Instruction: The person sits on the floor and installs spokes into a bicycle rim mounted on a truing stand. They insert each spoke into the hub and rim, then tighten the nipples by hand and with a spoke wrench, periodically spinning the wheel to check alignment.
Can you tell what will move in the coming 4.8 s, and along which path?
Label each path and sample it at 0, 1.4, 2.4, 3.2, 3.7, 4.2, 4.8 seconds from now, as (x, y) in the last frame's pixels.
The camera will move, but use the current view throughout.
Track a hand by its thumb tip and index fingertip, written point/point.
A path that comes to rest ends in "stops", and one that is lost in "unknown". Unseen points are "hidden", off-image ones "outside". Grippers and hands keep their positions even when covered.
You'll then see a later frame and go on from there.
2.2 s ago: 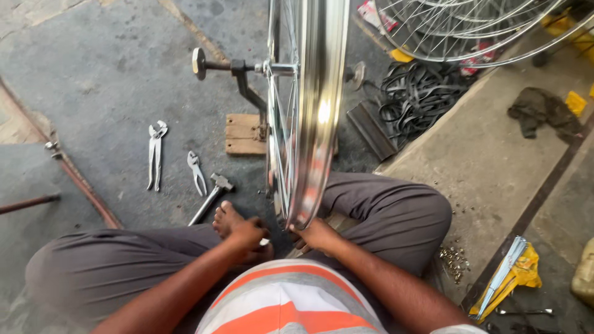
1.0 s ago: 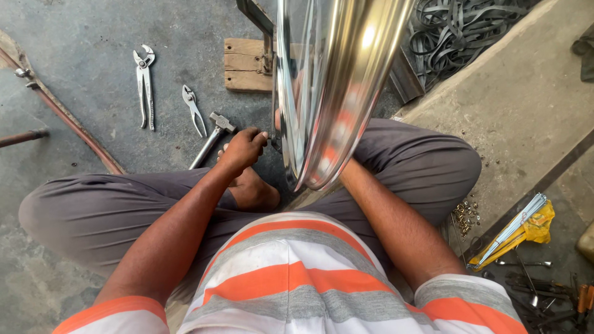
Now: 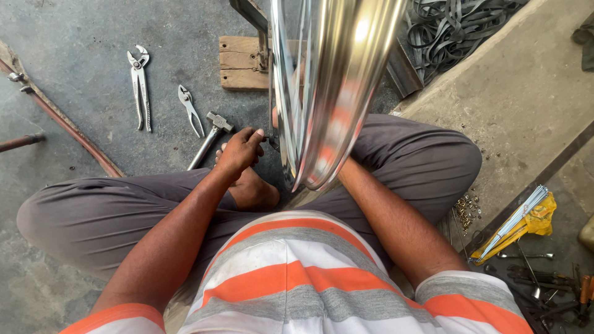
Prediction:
chrome spoked bicycle wheel: (322, 74) (326, 78) (328, 80) (342, 73) (348, 35) (352, 41) (354, 43)
round metal spoke wrench: hidden hidden hidden (325, 122) (298, 137) stops
left hand: (262, 131)/(264, 139) (285, 180)/(285, 168) (286, 180)/(285, 168) (288, 190)/(290, 173) (292, 175)/(291, 165) stops
right hand: (321, 111)/(307, 107) (315, 116)/(306, 112) (314, 121)/(308, 116) (321, 120)/(318, 115) (299, 135)/(296, 127) (301, 132)/(295, 130) (298, 123)/(295, 133)

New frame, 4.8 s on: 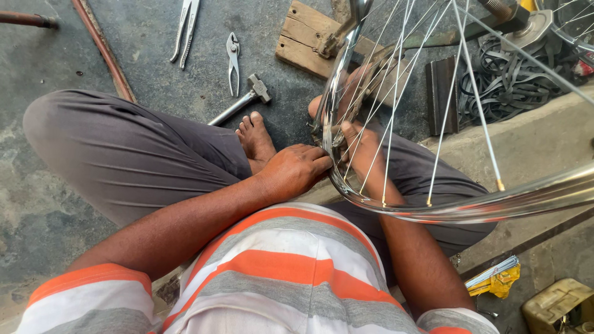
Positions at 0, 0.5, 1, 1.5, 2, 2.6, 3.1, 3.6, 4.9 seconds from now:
chrome spoked bicycle wheel: (441, 74) (462, 41) outside outside outside outside outside outside outside
round metal spoke wrench: (338, 141) (334, 136) (327, 127) (329, 133) (332, 140) (333, 140) (334, 126) (330, 117) (329, 126)
left hand: (326, 174)/(328, 164) (324, 174)/(327, 165) (332, 134)/(330, 124) (335, 129)/(330, 118) (334, 143)/(335, 135) (332, 139)/(341, 136) (340, 132)/(337, 112) (342, 132)/(331, 124) (332, 126)/(333, 123)
right hand: (343, 125)/(333, 133) (332, 143)/(336, 132) (333, 139)/(327, 128) (331, 172)/(335, 158) (336, 173)/(338, 161) (331, 172)/(335, 159) (332, 169)/(336, 158) (332, 165)/(334, 154) (334, 165)/(336, 151)

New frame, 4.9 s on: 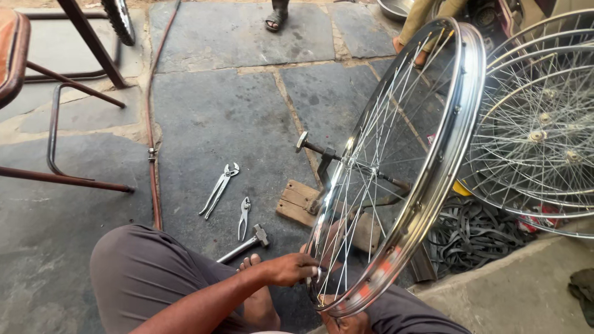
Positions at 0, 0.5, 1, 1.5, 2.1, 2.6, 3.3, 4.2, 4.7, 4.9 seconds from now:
chrome spoked bicycle wheel: (390, 172) (389, 171) (386, 172) (388, 174) (365, 240) (375, 240) (390, 184) (393, 169) (394, 174) (390, 174)
round metal spoke wrench: (316, 272) (315, 272) (316, 272) (316, 266) (306, 251) (313, 259) (305, 248) (312, 264) (316, 266) (315, 280)
left hand: (318, 271)/(320, 269) (322, 281)/(317, 274) (321, 279)/(327, 267) (316, 277)/(318, 269) (304, 249)/(309, 242) (315, 269)/(319, 259) (308, 250)/(308, 243) (315, 271)/(317, 262) (323, 269)/(320, 253) (317, 283)/(326, 271)
right hand: (322, 311)/(323, 296) (324, 312)/(325, 296) (327, 307)/(328, 289) (319, 311)/(323, 299) (320, 319)/(325, 310) (316, 321)/(318, 306) (316, 324)/(323, 311) (326, 319)/(330, 305) stops

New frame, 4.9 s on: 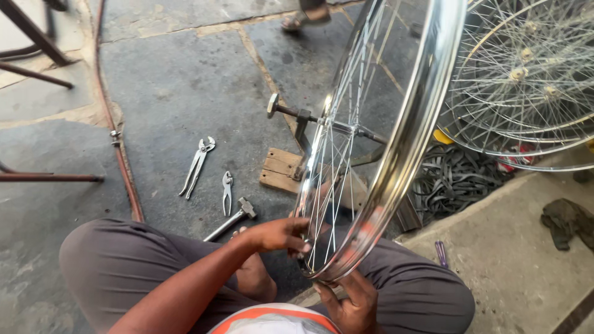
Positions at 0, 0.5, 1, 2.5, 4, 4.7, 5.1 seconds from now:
chrome spoked bicycle wheel: (371, 133) (373, 137) (372, 136) (354, 186) stops
round metal spoke wrench: (305, 246) (302, 236) (301, 236) hidden hidden (339, 219) (342, 219)
left hand: (308, 248)/(316, 236) (308, 244)/(308, 230) (298, 241)/(299, 223) (300, 120)/(304, 117) (284, 229)/(280, 225) (300, 222)/(300, 229) (298, 229)/(295, 233)
right hand: (318, 282)/(324, 268) (311, 280)/(312, 269) (302, 233)/(300, 222) (322, 224)/(321, 214) (318, 237)/(315, 234) (340, 221)/(343, 214) (343, 218)/(345, 213)

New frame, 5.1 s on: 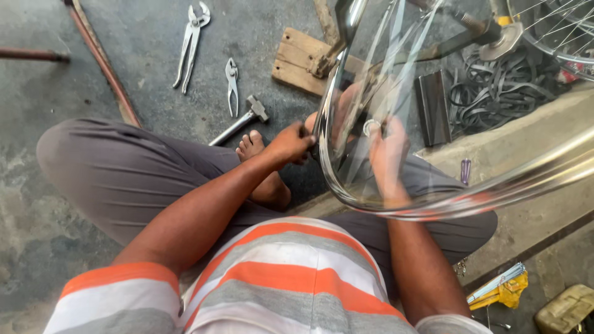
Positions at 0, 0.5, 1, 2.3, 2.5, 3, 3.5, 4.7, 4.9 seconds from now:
chrome spoked bicycle wheel: (432, 65) (433, 76) (438, 59) (484, 7) outside outside outside outside outside
round metal spoke wrench: (371, 128) (385, 122) hidden hidden hidden hidden hidden hidden hidden
left hand: (316, 135)/(311, 138) (323, 123)/(322, 137) (327, 122)/(325, 141) (327, 123)/(324, 125) (326, 120)/(321, 124) (328, 114)/(317, 125) (313, 131)/(312, 136) (317, 162)/(317, 156) (317, 160)/(317, 155)
right hand: (372, 127)/(376, 122) (385, 128)/(388, 122) (371, 132)/(374, 130) (331, 127)/(325, 136) (331, 124)/(322, 136) (338, 120)/(325, 134) (339, 132)/(331, 134) (427, 31)/(444, 9) (439, 18)/(443, 5)

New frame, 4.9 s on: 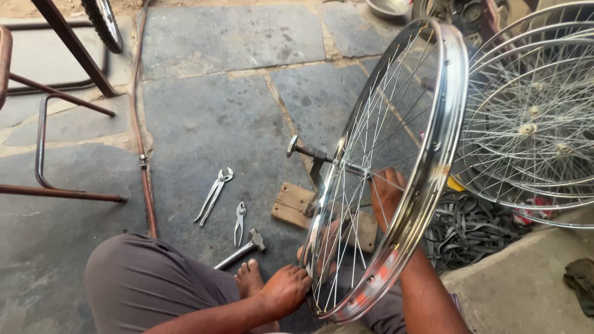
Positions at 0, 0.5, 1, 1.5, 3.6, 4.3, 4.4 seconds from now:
chrome spoked bicycle wheel: (381, 173) (385, 180) (385, 180) (385, 180) (311, 172) (300, 169) (300, 169)
left hand: (304, 290)/(305, 285) (309, 244)/(309, 234) (332, 165)/(329, 168) (326, 182)/(328, 172) (279, 230)/(279, 232) (315, 180)/(309, 184) (313, 178)/(306, 183)
right hand: (376, 182)/(376, 176) (375, 181)/(376, 176) (381, 180)/(382, 185) (389, 184)/(390, 178) outside (357, 211)/(360, 205) (357, 208)/(360, 201)

